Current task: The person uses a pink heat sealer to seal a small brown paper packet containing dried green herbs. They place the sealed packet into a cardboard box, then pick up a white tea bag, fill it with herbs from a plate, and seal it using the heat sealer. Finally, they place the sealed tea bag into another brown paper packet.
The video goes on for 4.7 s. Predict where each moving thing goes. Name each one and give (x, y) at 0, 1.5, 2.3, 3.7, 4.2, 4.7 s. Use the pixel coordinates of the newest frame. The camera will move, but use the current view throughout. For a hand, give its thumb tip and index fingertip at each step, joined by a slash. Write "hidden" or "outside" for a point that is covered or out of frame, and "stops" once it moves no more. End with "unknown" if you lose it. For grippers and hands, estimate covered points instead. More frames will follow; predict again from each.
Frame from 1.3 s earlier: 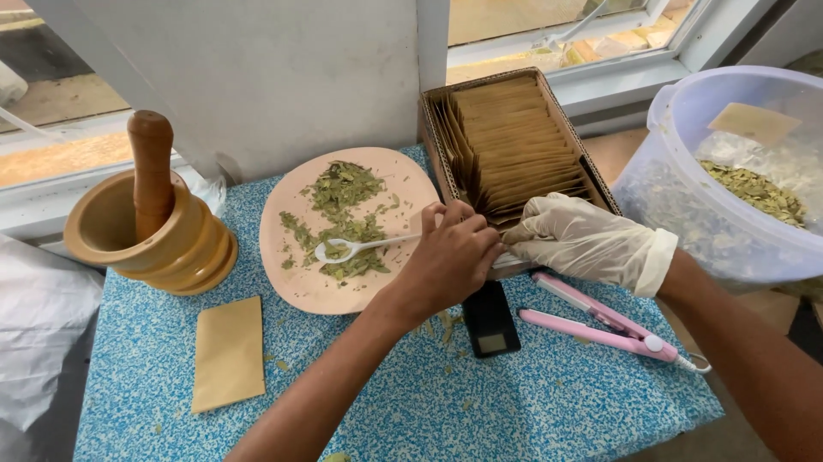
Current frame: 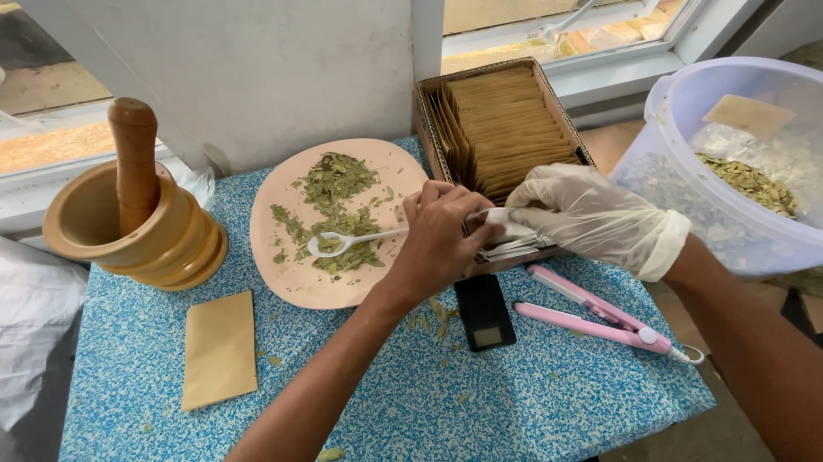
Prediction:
white tea bag: (496, 221) (357, 307) (350, 303) (338, 307) (342, 306) (349, 309)
left hand: (499, 224)/(493, 216) (361, 308)/(358, 303) (355, 307)/(351, 294) (359, 311)/(354, 300) (356, 307)/(352, 296) (353, 302)/(354, 289)
right hand: (508, 213)/(510, 216) (370, 297)/(363, 292) (377, 297)/(357, 292) (374, 306)/(356, 295) (361, 316)/(352, 303) (366, 301)/(357, 297)

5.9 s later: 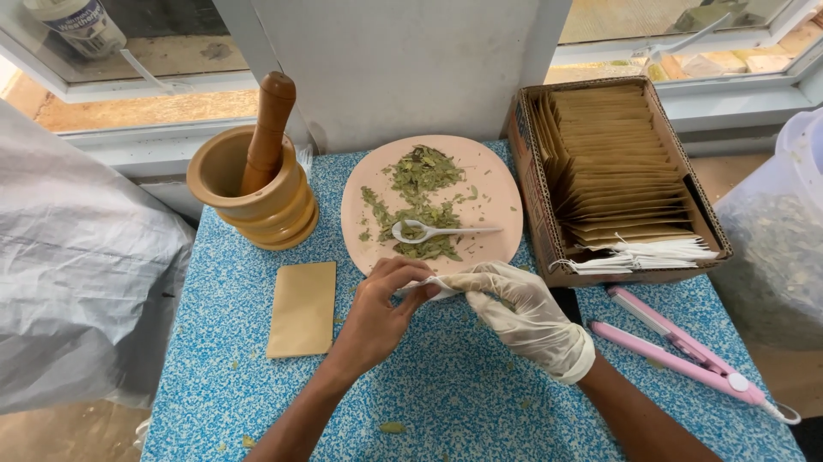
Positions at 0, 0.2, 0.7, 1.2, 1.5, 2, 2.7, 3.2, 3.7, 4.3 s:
white tea bag: (436, 287) (439, 294) (438, 297) (443, 310) (440, 323) (453, 298) (448, 305) (459, 317) (456, 303) (455, 294)
left hand: (435, 287)/(439, 284) (438, 293)/(440, 288) (437, 291)/(448, 267) (438, 293)/(449, 293) (438, 292)/(447, 281) (443, 291)/(445, 274) (449, 308)/(446, 279) (445, 303)/(448, 296) (442, 298)/(449, 288) (435, 282)/(435, 255)
right hand: (466, 292)/(445, 283) (465, 294)/(446, 287) (464, 294)/(447, 290) (458, 300)/(445, 292) (448, 307)/(447, 295) (458, 294)/(460, 281) (456, 293)/(460, 285) (458, 295)/(461, 289) (458, 292)/(463, 282) (456, 282)/(457, 272)

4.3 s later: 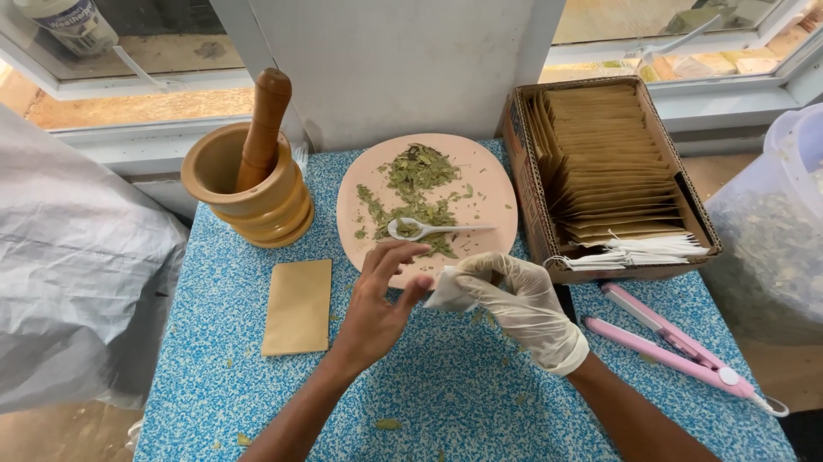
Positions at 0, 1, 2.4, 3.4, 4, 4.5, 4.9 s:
left hand: (429, 277)/(429, 251) (437, 286)/(434, 276) (437, 289)/(433, 277) (437, 291)/(434, 279) (435, 289)/(432, 281) (431, 287)/(430, 281) (428, 290)/(427, 271)
right hand: (450, 278)/(450, 268) (447, 280)/(447, 265) (458, 267)/(460, 260) (459, 267)/(461, 256) (457, 266)/(462, 259) (457, 270)/(466, 246) (606, 328)/(602, 315)

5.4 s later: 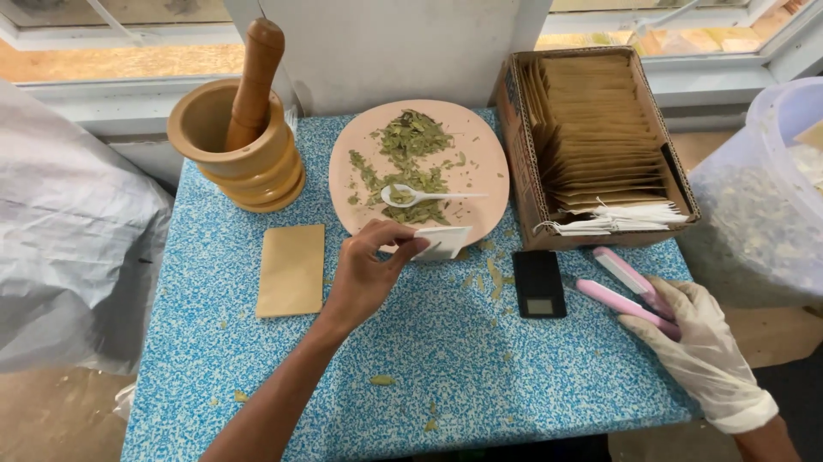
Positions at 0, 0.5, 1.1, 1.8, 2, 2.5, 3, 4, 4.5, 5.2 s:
white tea bag: (440, 243) (432, 243) (433, 245) (448, 258) (448, 259) (447, 262) (448, 264) (447, 266) (446, 267) (442, 277)
pink heat sealer: (649, 307) (591, 275) (492, 246) (495, 255) stops
left hand: (423, 250)/(424, 234) (417, 249)/(417, 234) (413, 255)/(413, 244) (426, 269)/(427, 258) (425, 265)/(429, 263) (427, 270)/(430, 267) (428, 272)/(431, 267) (429, 272)/(432, 267) (427, 272)/(432, 264) (427, 266)/(429, 259)
right hand: (627, 326)/(644, 279) (557, 297)/(570, 246) (460, 260)/(462, 201) (460, 271)/(464, 220) (458, 280)/(463, 228) (459, 274)/(466, 235) (458, 274)/(464, 237) (459, 275)/(465, 239) (454, 272)/(459, 237) (461, 270)/(465, 241)

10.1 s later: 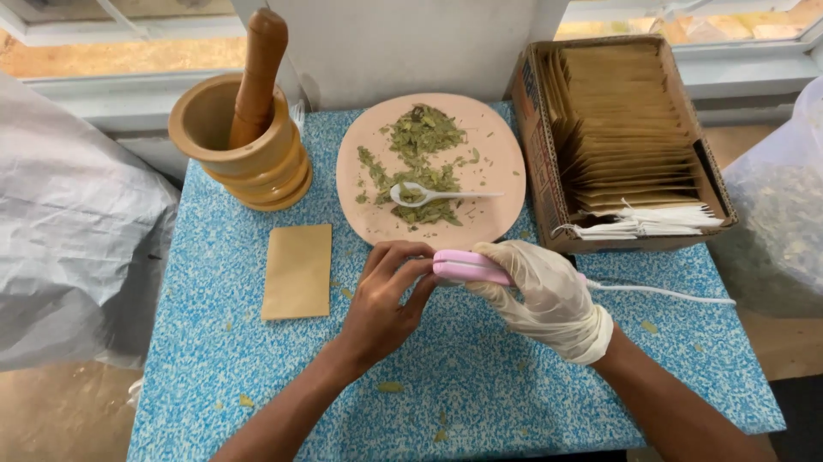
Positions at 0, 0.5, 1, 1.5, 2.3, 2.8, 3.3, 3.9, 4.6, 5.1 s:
right hand: (474, 284)/(481, 254) (461, 286)/(472, 252) (456, 288)/(468, 251) (472, 284)/(482, 252) (471, 284)/(479, 253) (476, 283)/(486, 252) (474, 287)/(483, 255) stops

